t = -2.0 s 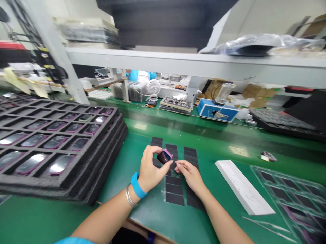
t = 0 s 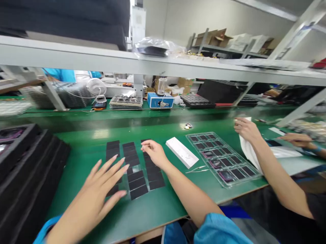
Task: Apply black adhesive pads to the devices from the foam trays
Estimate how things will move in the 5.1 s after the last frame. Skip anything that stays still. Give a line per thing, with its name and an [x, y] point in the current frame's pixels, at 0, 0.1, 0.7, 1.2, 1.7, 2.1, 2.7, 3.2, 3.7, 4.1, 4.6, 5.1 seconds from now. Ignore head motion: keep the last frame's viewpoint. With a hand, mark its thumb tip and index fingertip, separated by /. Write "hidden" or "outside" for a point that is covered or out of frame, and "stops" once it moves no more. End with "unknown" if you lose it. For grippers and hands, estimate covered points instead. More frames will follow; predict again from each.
purple smartwatch body with battery: [188, 126] [188, 126] [185, 125] [151, 124] [119, 164] [117, 166] [119, 168] [119, 167] [120, 167] [121, 168] [122, 167] [122, 171]
left hand: [127, 184]/[132, 165] [132, 182]/[138, 164] [134, 175]/[138, 158] [130, 167]/[131, 155] [123, 164]/[126, 154] [123, 170]/[124, 157] [125, 175]/[121, 160] [123, 171]/[123, 159] [124, 173]/[124, 160] [126, 174]/[124, 161] [128, 174]/[125, 161] [126, 175]/[127, 164]
right hand: [143, 147]/[141, 146] [152, 138]/[150, 137] [183, 124]/[186, 125] [153, 131]/[152, 124] [129, 166]/[130, 158] [130, 166]/[129, 166] [127, 171]/[128, 171] [147, 154]/[146, 156] [142, 157]/[141, 157] [132, 166]/[131, 168] [132, 168]/[129, 172] [130, 167]/[128, 169]

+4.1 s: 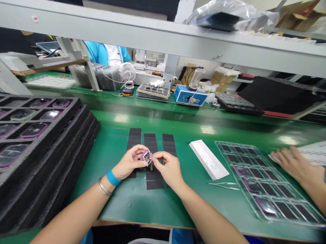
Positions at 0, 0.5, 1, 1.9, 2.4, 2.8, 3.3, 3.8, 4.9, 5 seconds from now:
purple smartwatch body with battery: [147, 158] [148, 157] [150, 162] [143, 155] [150, 164] [148, 164] [142, 153] [140, 153] [144, 161] [144, 161]
left hand: [148, 164]/[147, 151] [150, 164]/[148, 151] [148, 165]/[150, 154] [142, 157]/[143, 148] [149, 165]/[152, 157] [153, 161]/[153, 158] [144, 149]/[144, 147] [144, 150]/[145, 147] [152, 157]/[153, 154] [151, 157]/[153, 154]
right hand: [154, 158]/[153, 159] [154, 160]/[149, 162] [153, 158]/[152, 161] [150, 168]/[149, 161] [155, 157]/[152, 152] [153, 157]/[148, 152] [153, 160]/[150, 159] [150, 158]/[149, 160] [149, 162]/[151, 160] [148, 161]/[151, 160]

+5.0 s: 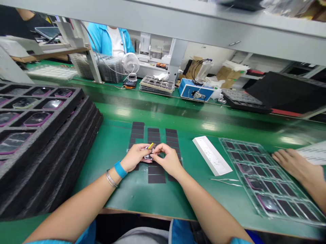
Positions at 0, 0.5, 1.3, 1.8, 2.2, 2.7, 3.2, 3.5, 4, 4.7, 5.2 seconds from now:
purple smartwatch body with battery: [149, 154] [148, 153] [151, 158] [150, 157] [149, 152] [150, 151] [151, 152] [151, 152] [151, 153] [151, 152] [142, 144]
left hand: [155, 151]/[156, 148] [154, 150]/[155, 148] [156, 157]/[158, 155] [155, 157]/[157, 152] [149, 152]/[155, 146] [153, 151]/[155, 144] [156, 155]/[158, 150] [156, 154]/[158, 150] [156, 156]/[158, 152] [155, 153]/[157, 150] [147, 149]/[146, 134]
right hand: [152, 155]/[155, 154] [151, 154]/[152, 150] [152, 151]/[151, 147] [152, 152]/[149, 151] [153, 154]/[145, 151] [152, 155]/[152, 141] [150, 157]/[150, 146] [150, 158]/[150, 146] [149, 160]/[148, 146] [149, 159]/[149, 144] [165, 140]/[165, 138]

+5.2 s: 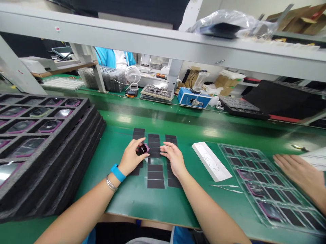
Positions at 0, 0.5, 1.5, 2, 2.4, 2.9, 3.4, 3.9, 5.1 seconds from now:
purple smartwatch body with battery: [142, 149] [141, 150] [18, 85] hidden hidden hidden hidden hidden hidden
black adhesive pad strip with a gap: [155, 161] [155, 161] [155, 161] [155, 161] [155, 161] [155, 161] [155, 161] [155, 161] [161, 147]
left hand: [147, 154]/[146, 140] [146, 152]/[142, 140] [43, 84]/[17, 87] unknown
right hand: [164, 146]/[164, 144] [161, 148]/[160, 145] [161, 149]/[161, 146] [160, 149]/[158, 146] [163, 148]/[160, 145] [159, 161]/[162, 146] [158, 159]/[161, 146] [157, 157]/[160, 146] [172, 145]/[173, 134]

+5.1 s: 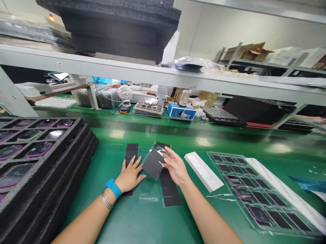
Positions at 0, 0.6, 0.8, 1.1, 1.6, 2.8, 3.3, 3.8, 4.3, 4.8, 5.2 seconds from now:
black adhesive pad strip with a gap: [155, 161] [156, 174] [155, 174] [155, 174] [156, 173] [156, 173] [156, 173] [156, 173] [156, 172] [142, 175] [140, 173]
left hand: [145, 176]/[146, 165] [143, 173]/[146, 163] [143, 174]/[145, 163] [147, 178]/[145, 161] [143, 170]/[145, 162] [146, 163]/[144, 148] [142, 173]/[138, 151] [144, 180]/[137, 160] [145, 175]/[140, 160] [132, 157]/[132, 151] unknown
right hand: [165, 159]/[164, 147] [159, 169]/[158, 158] [157, 170]/[159, 161] [157, 169]/[157, 160] [152, 175]/[152, 162] [211, 230]/[210, 231] unknown

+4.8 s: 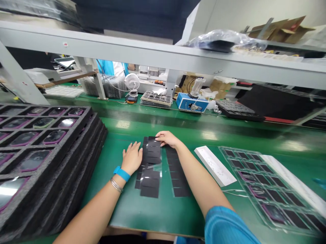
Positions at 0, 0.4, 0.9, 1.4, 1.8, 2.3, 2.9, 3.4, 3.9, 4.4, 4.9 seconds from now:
black adhesive pad strip with a notch: [139, 175] [139, 175] [139, 175] [139, 175] [139, 175] [139, 175] [194, 178] [188, 170] [186, 171] [159, 154] [161, 156]
black adhesive pad strip with a gap: [152, 166] [150, 164] [150, 164] [150, 164] [150, 164] [150, 164] [200, 173] [175, 165] [172, 164] [164, 146] [161, 146]
full black adhesive pad strip: [176, 173] [176, 173] [176, 173] [176, 169] [176, 167] [175, 175] [175, 175] [175, 175] [180, 185] [166, 148] [162, 148]
right hand: [153, 139]/[156, 138] [152, 139]/[153, 138] [153, 139]/[152, 136] [172, 144]/[173, 142] [172, 141]/[170, 138] [151, 141]/[151, 139] [204, 124]/[205, 120] [171, 142]/[172, 141] [173, 141]/[170, 138] [187, 141]/[188, 134] [184, 149]/[184, 145]

